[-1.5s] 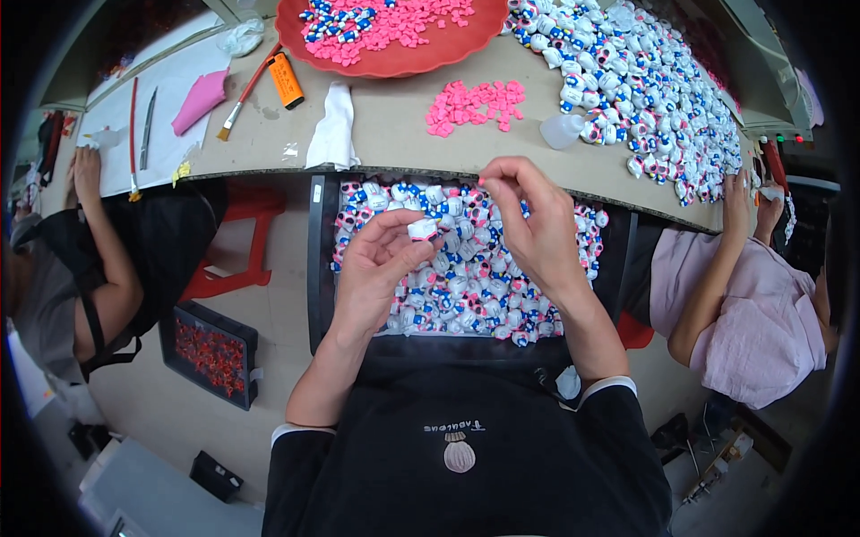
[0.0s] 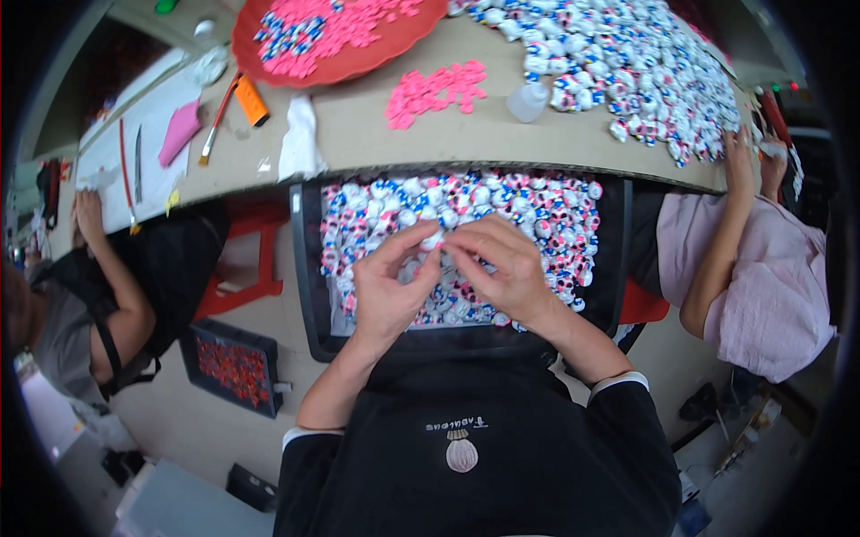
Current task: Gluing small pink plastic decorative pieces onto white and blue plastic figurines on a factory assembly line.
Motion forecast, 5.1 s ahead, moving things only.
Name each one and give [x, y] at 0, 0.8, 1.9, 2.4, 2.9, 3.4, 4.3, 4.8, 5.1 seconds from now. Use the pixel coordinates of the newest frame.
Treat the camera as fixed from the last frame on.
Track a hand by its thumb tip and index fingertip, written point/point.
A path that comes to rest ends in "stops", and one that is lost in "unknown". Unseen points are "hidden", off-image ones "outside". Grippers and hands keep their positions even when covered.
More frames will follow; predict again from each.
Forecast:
translucent glue bottle: [527, 102] [602, 156] [526, 240] [529, 239] [545, 222] [513, 109] stops
white cloth: [300, 140] [300, 140] [300, 140] [300, 140] [300, 140] [300, 140] [334, 162] [306, 133] [306, 133]
white and blue figurine: hidden hidden [439, 209] [431, 206] [432, 203] [400, 218] [354, 241] [369, 251] [375, 247]
left hand: [436, 257]/[434, 227] [533, 69]/[527, 51] [436, 223]/[436, 187] [430, 219]/[429, 185] [431, 217]/[433, 183] [384, 226]/[396, 198] [333, 249]/[355, 218] [352, 259]/[364, 230] [361, 254]/[372, 228]
right hand: [455, 251]/[455, 238] [581, 163]/[597, 140] [500, 256]/[514, 217] [505, 254]/[517, 217] [514, 245]/[528, 205] [524, 122]/[551, 97] [308, 165]/[312, 145] [435, 128]/[433, 120] [423, 126]/[421, 119]

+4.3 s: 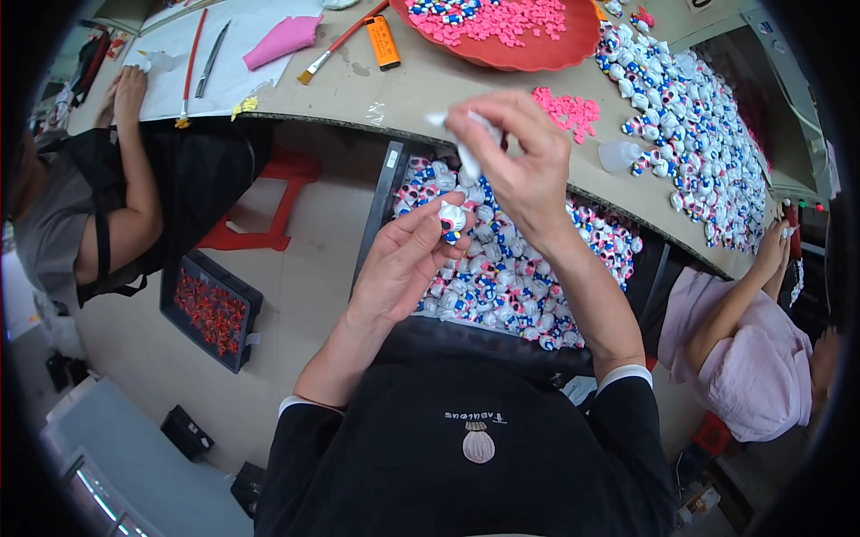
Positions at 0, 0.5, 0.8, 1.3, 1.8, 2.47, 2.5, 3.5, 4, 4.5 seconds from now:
white cloth: [470, 138] [439, 100] stops
white and blue figurine: [451, 219] [456, 233] [462, 232] [461, 221] [494, 224] [502, 221] [501, 221] [504, 247] [488, 261] [491, 282]
small pink plastic piece: hidden hidden hidden [527, 131] [509, 219] [509, 229] [509, 228] hidden hidden hidden
left hand: [431, 219]/[456, 197] [439, 236]/[455, 212] [450, 234]/[462, 213] [450, 227]/[460, 200] [497, 244]/[490, 207] [502, 242]/[506, 203] [502, 241]/[507, 201] [504, 263]/[504, 233] [491, 272]/[489, 249] [487, 297]/[486, 275]
right hand: [453, 130]/[463, 113] [551, 148]/[550, 140] [535, 141]/[535, 134] [537, 137]/[537, 129] [523, 229]/[525, 213] [524, 237]/[525, 224] [523, 236]/[525, 224] [523, 255]/[522, 245] [502, 267]/[501, 263] [506, 280]/[504, 276]

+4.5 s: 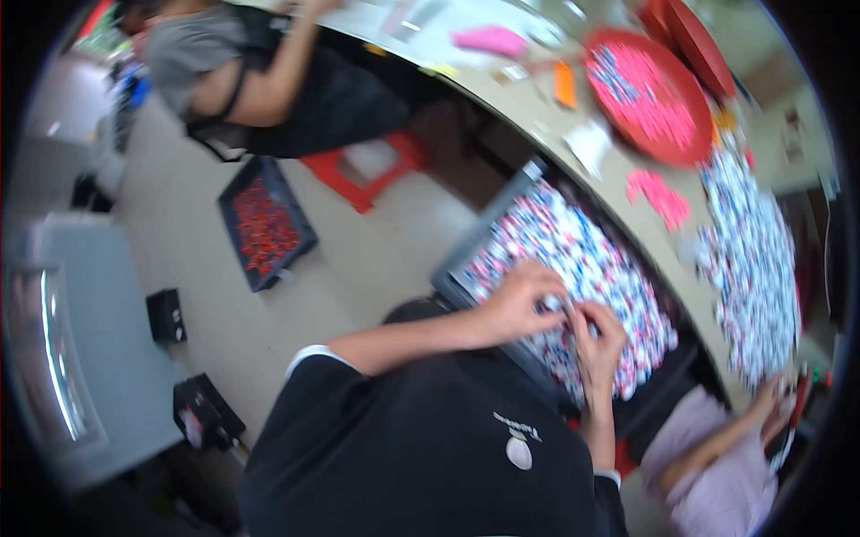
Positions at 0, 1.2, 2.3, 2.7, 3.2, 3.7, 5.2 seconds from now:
translucent glue bottle: [689, 251] [689, 251] [689, 251] [691, 256] [708, 325] [655, 320] [648, 315]
white and blue figurine: [717, 259] [717, 259] [717, 259] [717, 259] [723, 259] [626, 249] [625, 252]
small pink plastic piece: hidden hidden [631, 199] [665, 216] [644, 202] stops
left hand: [557, 316]/[566, 297] [330, 229]/[321, 233] [624, 203]/[623, 192] [656, 220]/[658, 211] [696, 264]/[710, 249] [607, 268]/[614, 243] [605, 273]/[615, 250]
right hand: [577, 311]/[577, 307] [583, 265]/[585, 260] [684, 300]/[704, 290] [678, 256]/[695, 248] [693, 322]/[711, 313] [639, 321]/[659, 304] [625, 315]/[645, 299]

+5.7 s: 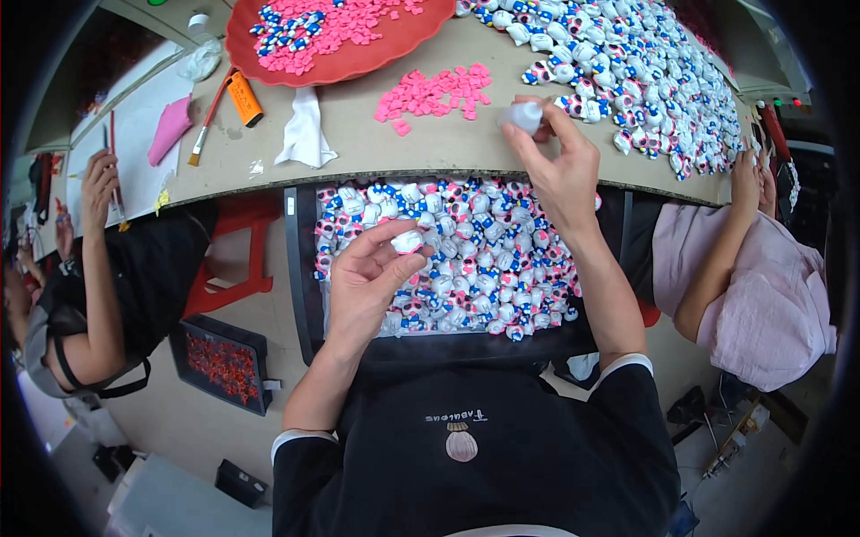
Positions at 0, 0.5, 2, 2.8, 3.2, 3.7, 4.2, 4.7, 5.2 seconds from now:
translucent glue bottle: [523, 119] [519, 113] [519, 113] [519, 113] [519, 113] [611, 178] [545, 269] [514, 280] [511, 276]
white and blue figurine: [407, 242] [371, 248] [410, 251] [417, 251] hidden hidden hidden hidden hidden
white and blue figurine: [537, 74] [537, 74] [537, 74] [537, 74] [537, 74] [487, 150] [427, 243] stops
small pink plastic piece: [400, 128] [404, 125] [415, 258] [423, 259] hidden hidden hidden hidden hidden
left hand: [418, 261]/[411, 222] [383, 263]/[365, 235] [417, 270]/[409, 235] [422, 269]/[417, 232] [442, 277]/[435, 253] [536, 72]/[538, 48] [437, 260]/[428, 224] stops
right hand: [512, 132]/[521, 105] [417, 135]/[426, 125] [436, 260]/[430, 244] [443, 262]/[440, 252] [513, 130]/[533, 104] [590, 181]/[604, 155] [518, 277]/[536, 236] [488, 293]/[502, 252] [486, 289]/[498, 250]

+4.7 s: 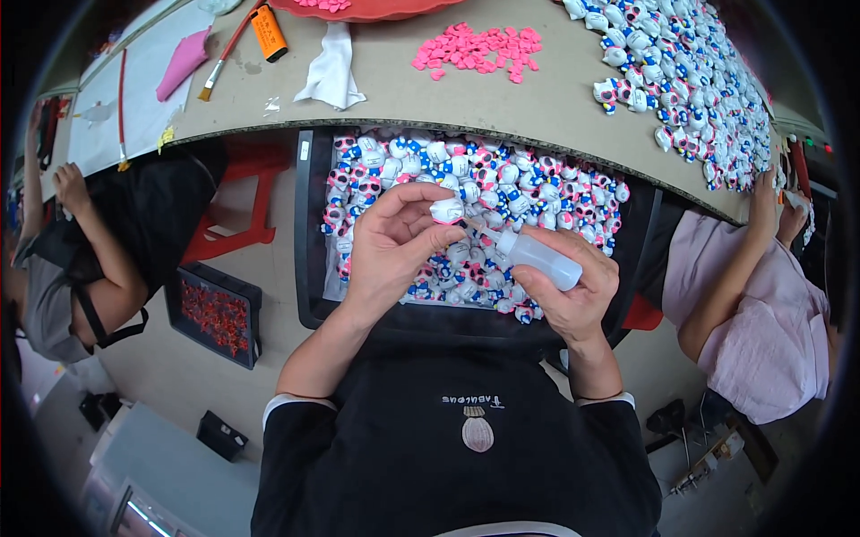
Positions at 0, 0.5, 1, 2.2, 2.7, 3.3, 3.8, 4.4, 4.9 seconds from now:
translucent glue bottle: [540, 259] [538, 255] [541, 252] [574, 88] [574, 88] [574, 88] [574, 88] [677, 173] [578, 223]
white and blue figurine: [447, 209] [449, 209] [443, 204] [419, 196] [440, 206] [439, 207] hidden hidden hidden
white and blue figurine: [606, 93] [606, 93] [606, 93] [606, 93] [606, 93] [606, 93] [606, 93] [607, 89] [485, 167]
left hand: [456, 231]/[445, 193] [459, 232]/[449, 192] [457, 227]/[444, 187] [425, 216]/[417, 177] [443, 227]/[434, 190] [444, 226]/[443, 191] [463, 254]/[459, 233] [598, 98]/[592, 73] [487, 190]/[480, 150]
right hand: [508, 269]/[530, 228] [506, 265]/[525, 225] [510, 262]/[529, 221] [445, 83]/[446, 74] [463, 211]/[471, 193] [467, 222]/[465, 209] [551, 158]/[570, 137] [647, 172]/[670, 153] [541, 233]/[564, 194]

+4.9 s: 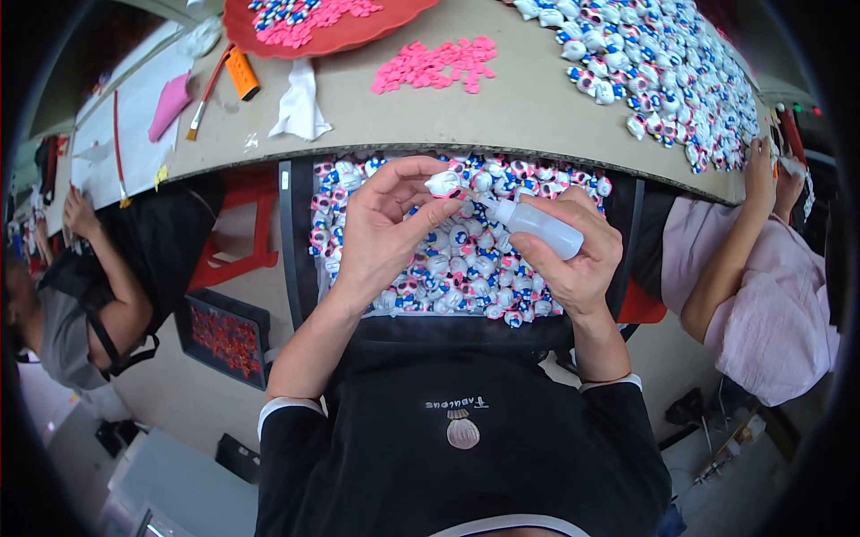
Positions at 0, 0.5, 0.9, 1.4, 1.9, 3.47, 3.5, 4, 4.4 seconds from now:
translucent glue bottle: [542, 228] [536, 233] [549, 219] [551, 86] [540, 84] stops
white and blue figurine: [445, 184] [442, 186] [442, 184] [419, 209] [391, 192] [386, 202] [387, 203] [398, 204] [406, 223]
small pink plastic piece: hidden hidden hidden hidden hidden [403, 192] [404, 192] [415, 205] [421, 226]
left hand: [454, 205]/[444, 166] [459, 209]/[447, 168] [456, 205]/[443, 167] [433, 232]/[421, 195] [406, 209]/[395, 177] [404, 215]/[392, 182] [406, 216]/[393, 184] [413, 222]/[408, 183] [419, 238]/[415, 201]
right hand: [510, 241]/[529, 200] [508, 244]/[525, 208] [519, 233]/[533, 195] [534, 89]/[547, 70] [510, 123]/[519, 110] [431, 207]/[419, 189] [434, 209]/[420, 190] [432, 209]/[428, 193] [441, 232]/[438, 218]

